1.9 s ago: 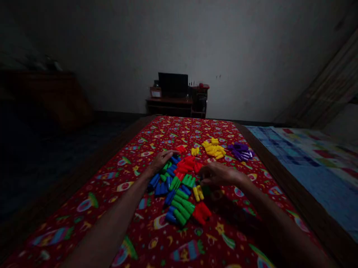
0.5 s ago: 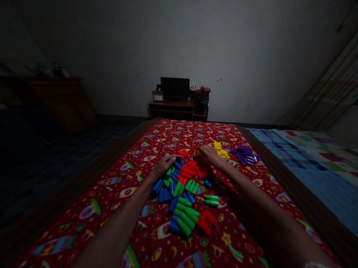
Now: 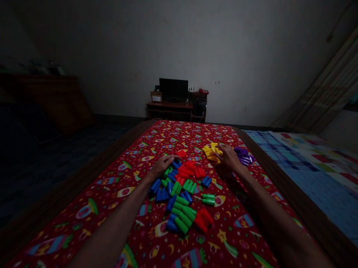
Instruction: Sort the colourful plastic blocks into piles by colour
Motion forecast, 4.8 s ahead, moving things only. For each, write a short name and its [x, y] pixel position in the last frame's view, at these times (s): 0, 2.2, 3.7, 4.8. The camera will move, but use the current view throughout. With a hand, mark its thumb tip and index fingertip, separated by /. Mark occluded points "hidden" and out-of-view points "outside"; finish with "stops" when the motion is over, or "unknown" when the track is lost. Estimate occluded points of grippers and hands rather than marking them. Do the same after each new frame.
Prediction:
left hand: [176, 158]/[180, 160] [175, 158]/[180, 161] [188, 155]/[189, 157] [187, 200]/[193, 187]
right hand: [215, 153]/[215, 148] [207, 148]/[208, 143] [195, 184]/[197, 168] [201, 170]/[198, 162]

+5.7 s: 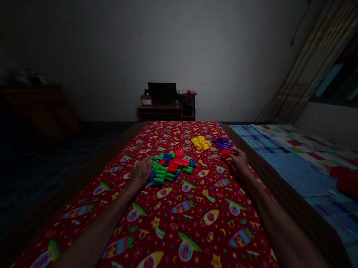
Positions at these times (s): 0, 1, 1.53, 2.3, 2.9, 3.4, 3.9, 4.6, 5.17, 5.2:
red plastic block: [172, 167] [172, 167] [172, 167] [177, 172] [177, 170] [225, 149] hidden hidden hidden hidden
red plastic block: [225, 154] [233, 159] [233, 159] [233, 159] [233, 159] hidden hidden hidden hidden hidden
red plastic block: [183, 162] [193, 153] [207, 158] [224, 152] [234, 159] hidden hidden hidden hidden hidden
red plastic block: hidden hidden [179, 160] [179, 160] [179, 160] [179, 160] [179, 160] [192, 156] [229, 153] [226, 159]
left hand: [151, 162]/[155, 158] [150, 161]/[155, 158] [149, 160]/[153, 155] [177, 176]/[179, 172] [177, 176]/[179, 171] [176, 174]/[179, 171] [176, 174]/[179, 171] [175, 176]/[177, 171] [175, 173]/[176, 171] [175, 173]/[176, 171]
right hand: [227, 153]/[227, 151] [199, 156]/[197, 149] [213, 159]/[208, 153] [225, 156]/[222, 152] [182, 174]/[177, 169] [224, 148]/[224, 149] [220, 147]/[217, 148] [193, 158]/[190, 153] [228, 156]/[219, 152] [225, 155]/[217, 151]

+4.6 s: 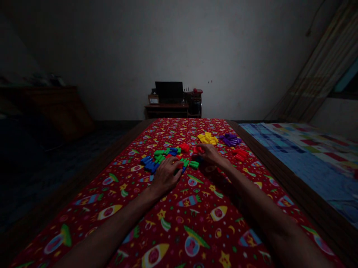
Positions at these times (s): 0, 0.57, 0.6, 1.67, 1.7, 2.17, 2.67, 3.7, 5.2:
red plastic block: [198, 150] [237, 148] [234, 155] hidden hidden hidden hidden hidden hidden
red plastic block: [185, 148] [185, 148] [185, 148] [185, 148] [185, 148] [185, 148] [185, 148] [185, 148] [197, 151]
red plastic block: hidden hidden hidden [179, 157] [179, 157] [179, 157] [183, 159] [233, 142] hidden
left hand: [181, 170]/[183, 165] [181, 167]/[182, 165] [181, 166]/[182, 164] [182, 165]/[185, 165] [182, 164]/[184, 165] [168, 161]/[169, 155] [183, 157]/[180, 151] [179, 163]/[178, 164] [196, 156]/[199, 147]
right hand: [200, 153]/[196, 148] [237, 151]/[227, 147] [233, 150]/[224, 146] unknown

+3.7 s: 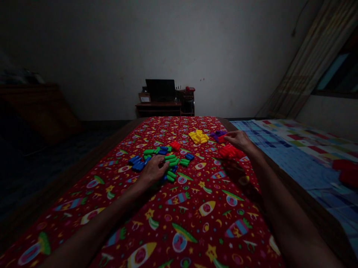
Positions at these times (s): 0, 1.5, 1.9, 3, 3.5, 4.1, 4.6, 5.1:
red plastic block: [175, 146] [186, 149] [211, 146] hidden hidden hidden hidden hidden
red plastic block: hidden hidden hidden [191, 166] [199, 180] [192, 173] [234, 155] [223, 152]
left hand: [168, 162]/[168, 163] [186, 155]/[189, 145] [186, 151]/[189, 143] [191, 172]/[198, 163] [198, 186]/[204, 180] [192, 177]/[193, 171] [186, 174]/[195, 169] [162, 162]/[169, 158]
right hand: [224, 138]/[222, 140] [192, 152]/[190, 146] [213, 145]/[207, 144] [235, 167]/[235, 165] [235, 156]/[238, 164] [200, 174]/[196, 172] [241, 153]/[236, 151] [229, 157]/[223, 154]

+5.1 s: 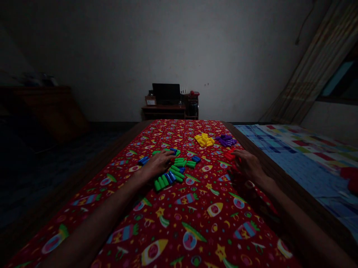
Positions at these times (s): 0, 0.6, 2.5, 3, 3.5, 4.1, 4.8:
green plastic block: [191, 164] [191, 164] [191, 164] [194, 160] [198, 157] [208, 156] hidden
blue plastic block: [196, 159] hidden [196, 159] [195, 163] [194, 168] stops
green plastic block: hidden hidden hidden hidden hidden [178, 166] [207, 155]
green plastic block: [161, 183] [161, 183] [161, 183] [161, 183] [161, 183] [156, 186] [155, 188]
left hand: [171, 163]/[177, 159] [178, 154]/[178, 158] [151, 151]/[155, 151] [177, 146]/[180, 147] [182, 165]/[183, 170] [163, 167]/[169, 163] [161, 169]/[168, 165]
right hand: [236, 160]/[229, 157] [186, 157]/[183, 152] [194, 166]/[193, 155] [188, 174]/[185, 169] [203, 155]/[202, 162] [189, 169]/[184, 164] [209, 154]/[208, 158]

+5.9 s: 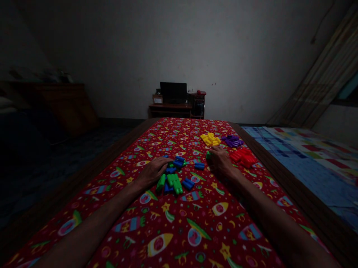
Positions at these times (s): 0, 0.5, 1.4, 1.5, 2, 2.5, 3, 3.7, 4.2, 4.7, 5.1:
green plastic block: hidden hidden [174, 165] [174, 165] [182, 159] [218, 152] [220, 153] hidden hidden hidden hidden
green plastic block: hidden hidden hidden hidden [171, 163] [171, 163] [171, 163] [172, 163] [221, 156] stops
green plastic block: [175, 184] [175, 184] [175, 184] [175, 184] [175, 184] [175, 184] [175, 184] [175, 184] [175, 184] [179, 184] [177, 172]
left hand: [167, 165]/[173, 162] [167, 165]/[174, 162] [169, 166]/[173, 163] [170, 166]/[171, 162] [168, 161]/[170, 163] [168, 172]/[172, 170] [167, 164]/[171, 162] [173, 165]/[171, 154] [169, 173]/[172, 168] [176, 185]/[181, 181] [176, 170]/[177, 169]
right hand: [212, 155]/[208, 155] [182, 168]/[176, 165] [191, 152]/[190, 155] [178, 162]/[174, 161] [187, 156]/[179, 151] [221, 148]/[216, 145] [222, 145]/[217, 141] [178, 165]/[174, 164] [228, 156]/[225, 157] [216, 146]/[214, 149] [180, 176]/[178, 174]

